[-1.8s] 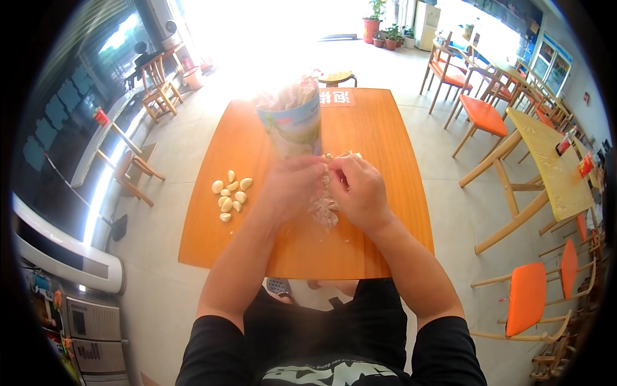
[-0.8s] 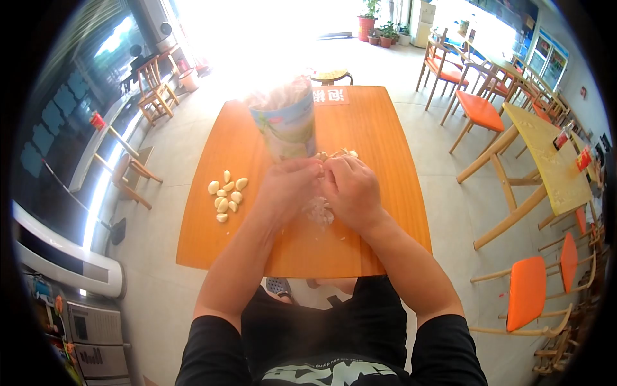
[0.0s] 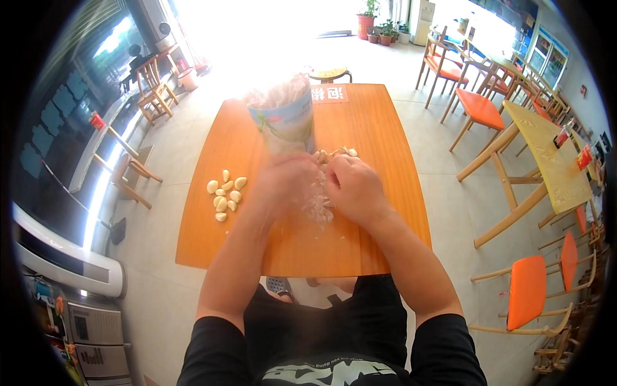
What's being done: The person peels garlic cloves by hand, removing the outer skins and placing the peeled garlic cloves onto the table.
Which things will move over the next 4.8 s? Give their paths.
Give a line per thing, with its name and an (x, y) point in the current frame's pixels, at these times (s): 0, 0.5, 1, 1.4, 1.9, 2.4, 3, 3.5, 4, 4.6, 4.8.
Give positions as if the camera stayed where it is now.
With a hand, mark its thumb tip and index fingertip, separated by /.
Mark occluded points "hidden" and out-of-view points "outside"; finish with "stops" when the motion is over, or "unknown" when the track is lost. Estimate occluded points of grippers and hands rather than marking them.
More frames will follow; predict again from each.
left hand: (308, 163)/(312, 160) (308, 162)/(312, 159) (313, 164)/(315, 162) (317, 167)/(318, 164) (318, 169)/(319, 168) (307, 165)/(311, 158) (314, 166)/(318, 160) (317, 171)/(320, 165) stops

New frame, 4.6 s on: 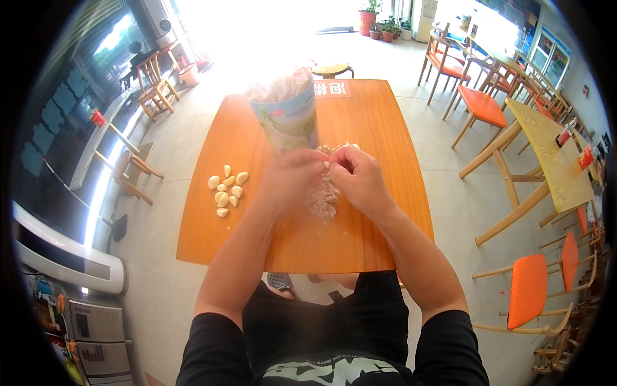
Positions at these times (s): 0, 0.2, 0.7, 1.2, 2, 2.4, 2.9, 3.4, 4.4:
left hand: (322, 164)/(326, 158) (322, 163)/(326, 158) (323, 163)/(326, 160) (313, 157)/(312, 152) (315, 159)/(317, 151) (319, 162)/(320, 155) (323, 166)/(324, 162) (314, 160)/(320, 157) (322, 163)/(325, 158)

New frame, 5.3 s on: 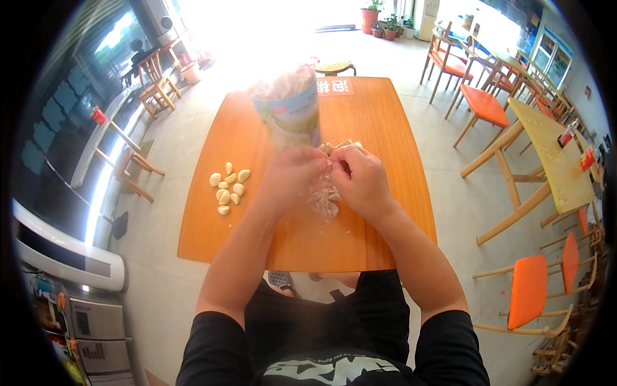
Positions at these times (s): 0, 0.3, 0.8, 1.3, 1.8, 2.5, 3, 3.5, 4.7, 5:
tiny garlic clove: (329, 162) (326, 165) (295, 156) hidden hidden (263, 172) (263, 172) (263, 172) (263, 172) hidden
pale crescent-shaped garlic clove: hidden hidden (298, 165) (298, 165) (309, 163) (326, 161) (323, 159) (320, 166) (326, 158) (321, 157)
left hand: (323, 161)/(324, 158) (322, 164)/(323, 158) (284, 149)/(292, 147) (259, 168)/(261, 167) (300, 167)/(301, 162) (322, 164)/(325, 161) (322, 162)/(328, 155) (316, 169)/(322, 164) (325, 161)/(328, 156) (314, 152)/(318, 154)
right hand: (337, 163)/(337, 160) (335, 167)/(334, 166) (332, 184)/(331, 183) (338, 161)/(338, 163) (339, 161)/(337, 162) (327, 167)/(328, 159) (327, 165)/(325, 152) (323, 170)/(323, 163) (334, 156)/(332, 156) (327, 160)/(327, 158)

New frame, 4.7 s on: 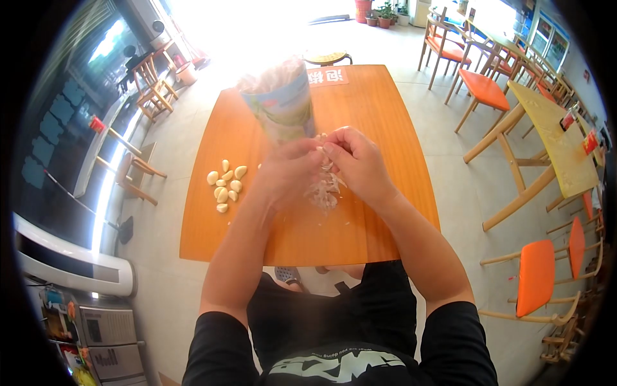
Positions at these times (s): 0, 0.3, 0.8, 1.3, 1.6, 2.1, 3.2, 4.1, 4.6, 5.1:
left hand: (319, 152)/(322, 146) (308, 143)/(312, 145) (309, 143)/(313, 145) (311, 146)/(314, 148) (311, 146)/(314, 148) (308, 145)/(312, 146) (313, 150)/(315, 141) (317, 151)/(320, 144) (307, 146)/(314, 142) (313, 148)/(320, 149)
right hand: (328, 146)/(327, 146) (321, 151)/(321, 148) (328, 154)/(327, 149) (330, 154)/(331, 152) (331, 155)/(329, 151) (328, 155)/(327, 152) (332, 152)/(331, 150) (329, 157)/(330, 151) (328, 153)/(328, 149) (328, 162)/(333, 157)

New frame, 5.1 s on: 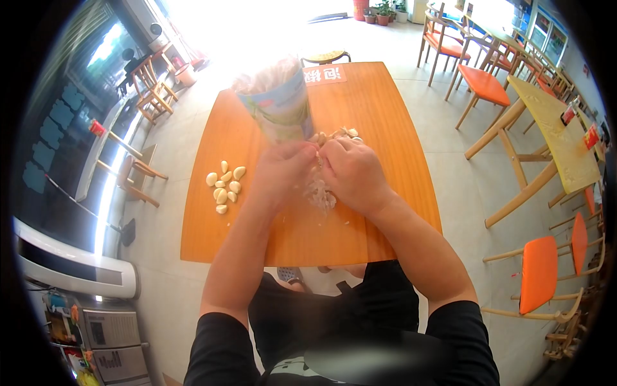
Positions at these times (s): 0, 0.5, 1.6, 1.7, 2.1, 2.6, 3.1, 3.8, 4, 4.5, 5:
pale crescent-shaped garlic clove: (317, 153) (319, 156) (313, 153) (313, 153) (317, 156) (320, 159) (321, 174) (320, 175) (315, 157) stops
left hand: (310, 147)/(317, 148) (313, 151)/(318, 152) (303, 149)/(309, 146) (302, 149)/(308, 145) (312, 154)/(312, 149) (317, 159)/(316, 153) (320, 170)/(317, 160) (320, 172)/(317, 159) (315, 161)/(315, 151) (313, 155)/(313, 149) (311, 156)/(316, 147)
right hand: (325, 161)/(330, 156) (324, 160)/(331, 157) (329, 158)/(333, 157) (327, 157)/(330, 157) (327, 157)/(330, 156) (328, 160)/(333, 160) (338, 155)/(341, 154) (339, 149)/(342, 150) (332, 159)/(337, 160) (327, 159)/(327, 161) (328, 160)/(331, 158)

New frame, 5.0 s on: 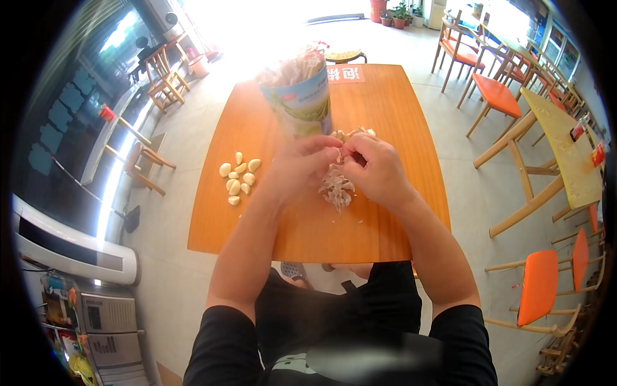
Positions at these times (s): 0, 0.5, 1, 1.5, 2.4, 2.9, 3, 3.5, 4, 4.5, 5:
pale crescent-shaped garlic clove: (338, 155) (333, 149) (335, 157) (338, 154) (337, 162) (337, 164) (338, 167) stops
left hand: (331, 152)/(336, 144) (330, 149)/(331, 139) (331, 156)/(332, 149) (333, 150)/(334, 148) (333, 156)/(335, 154) (332, 162)/(332, 156) (333, 166)/(335, 160) stops
right hand: (348, 157)/(351, 156) (351, 156)/(355, 153) (361, 145)/(365, 146) (351, 156)/(351, 155) (352, 158)/(353, 157) (347, 162)/(349, 162) (348, 165)/(350, 165) (344, 169)/(350, 168) stops

